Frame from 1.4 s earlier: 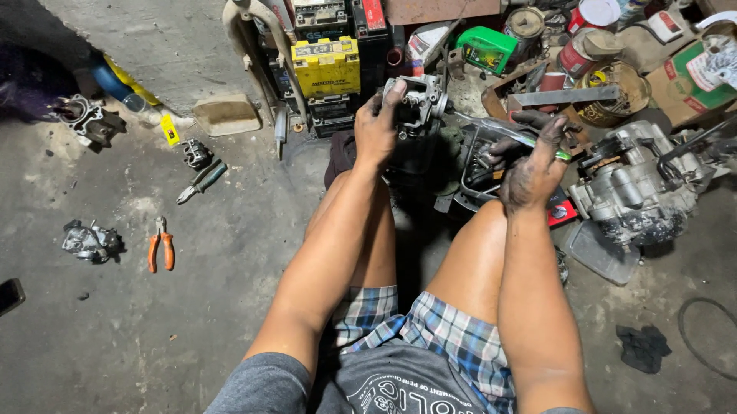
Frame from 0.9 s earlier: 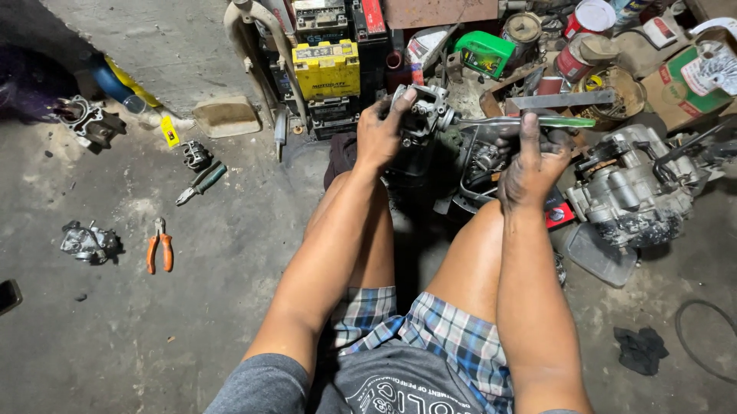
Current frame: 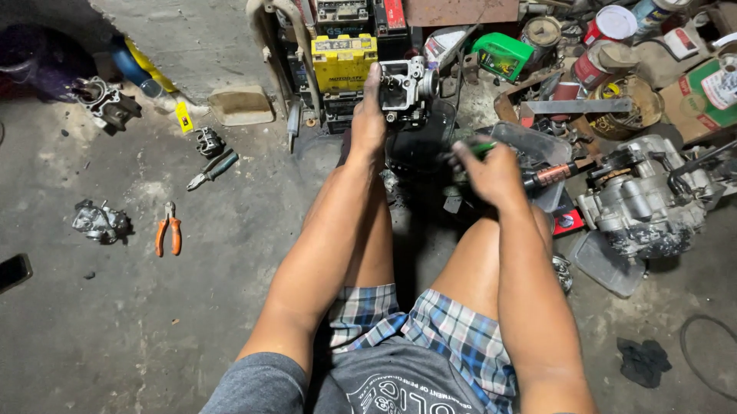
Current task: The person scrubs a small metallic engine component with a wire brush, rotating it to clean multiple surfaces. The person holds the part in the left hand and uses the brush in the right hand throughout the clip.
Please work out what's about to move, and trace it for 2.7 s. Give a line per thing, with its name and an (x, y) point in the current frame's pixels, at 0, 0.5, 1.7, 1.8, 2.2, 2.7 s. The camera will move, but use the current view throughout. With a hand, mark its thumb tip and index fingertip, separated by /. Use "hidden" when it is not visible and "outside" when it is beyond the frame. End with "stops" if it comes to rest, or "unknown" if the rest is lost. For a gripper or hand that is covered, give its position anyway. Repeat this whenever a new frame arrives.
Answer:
green-handled wire brush: (466, 156) (508, 122) (481, 128) (490, 124) (490, 132) (489, 126)
left hand: (368, 72)/(376, 65) (390, 71)/(376, 87) (387, 77)/(393, 69) (393, 74)/(390, 79) (375, 77)/(382, 65) (377, 70)/(384, 77)
right hand: (456, 144)/(459, 149) (519, 134)/(523, 125) (501, 130)/(499, 128) (510, 129)/(506, 127) (516, 128)/(512, 130) (508, 135)/(510, 131)

